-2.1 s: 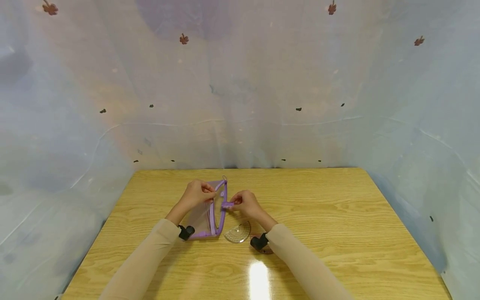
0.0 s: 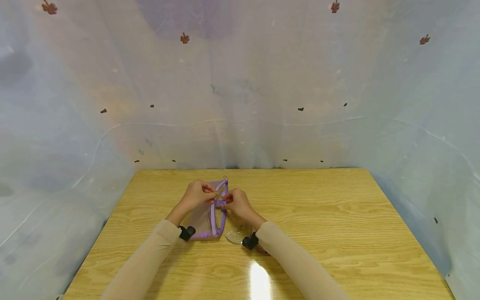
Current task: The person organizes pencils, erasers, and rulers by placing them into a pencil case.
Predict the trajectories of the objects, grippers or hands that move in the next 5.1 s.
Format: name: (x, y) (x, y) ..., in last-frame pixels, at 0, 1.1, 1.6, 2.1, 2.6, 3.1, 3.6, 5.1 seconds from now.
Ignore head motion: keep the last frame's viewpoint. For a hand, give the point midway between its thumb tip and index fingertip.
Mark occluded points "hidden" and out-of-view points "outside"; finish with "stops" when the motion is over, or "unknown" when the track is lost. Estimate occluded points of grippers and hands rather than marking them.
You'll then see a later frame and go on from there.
right hand: (219, 205) (217, 202) (219, 202) (223, 202) (226, 205) (233, 209) (244, 213) (266, 240)

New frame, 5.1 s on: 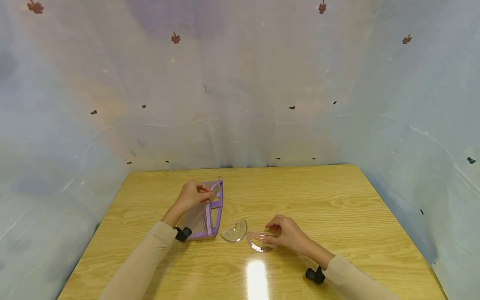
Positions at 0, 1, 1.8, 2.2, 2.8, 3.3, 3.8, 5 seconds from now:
pink transparent protractor: (262, 241) (262, 241) (262, 240) (262, 240) (262, 240) (261, 239) (260, 238) (260, 227)
right hand: (261, 237) (261, 245) (262, 244) (263, 244) (265, 241) (267, 237) (266, 233) (268, 223)

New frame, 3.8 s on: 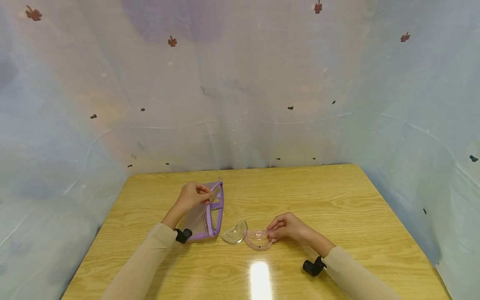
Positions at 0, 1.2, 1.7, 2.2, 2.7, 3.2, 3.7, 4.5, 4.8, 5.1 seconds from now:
pink transparent protractor: (259, 239) (260, 228) (258, 228) (255, 222) (250, 217) (245, 212) (240, 208) (231, 202) (227, 200) (224, 200)
right hand: (266, 234) (268, 224) (267, 222) (264, 219) (259, 214) (255, 210) (248, 205) (239, 200) (236, 199) (234, 197)

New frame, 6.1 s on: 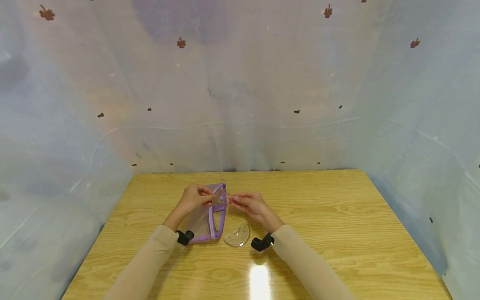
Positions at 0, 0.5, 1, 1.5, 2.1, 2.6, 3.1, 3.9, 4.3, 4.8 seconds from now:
right hand: (231, 198) (227, 199) (224, 199) (222, 199) (220, 199) (218, 199) (216, 202) (219, 202) (223, 201) (228, 203)

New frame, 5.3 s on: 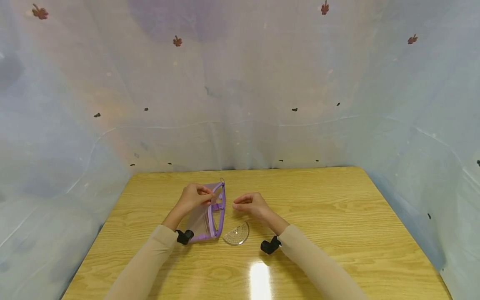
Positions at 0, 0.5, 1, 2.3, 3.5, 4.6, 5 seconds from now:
right hand: (231, 206) (235, 213) (237, 221) (237, 236) (239, 234) (241, 228) (243, 225)

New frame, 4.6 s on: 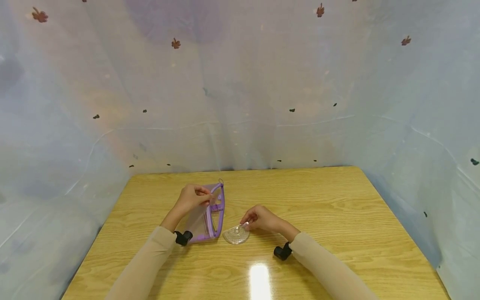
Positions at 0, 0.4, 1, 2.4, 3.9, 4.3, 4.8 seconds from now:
clear protractor: (237, 234) (238, 233) (242, 226) (237, 209) (225, 203) (221, 201) (219, 201)
right hand: (240, 228) (242, 225) (247, 219) (243, 206) (234, 198) (231, 198) (227, 198)

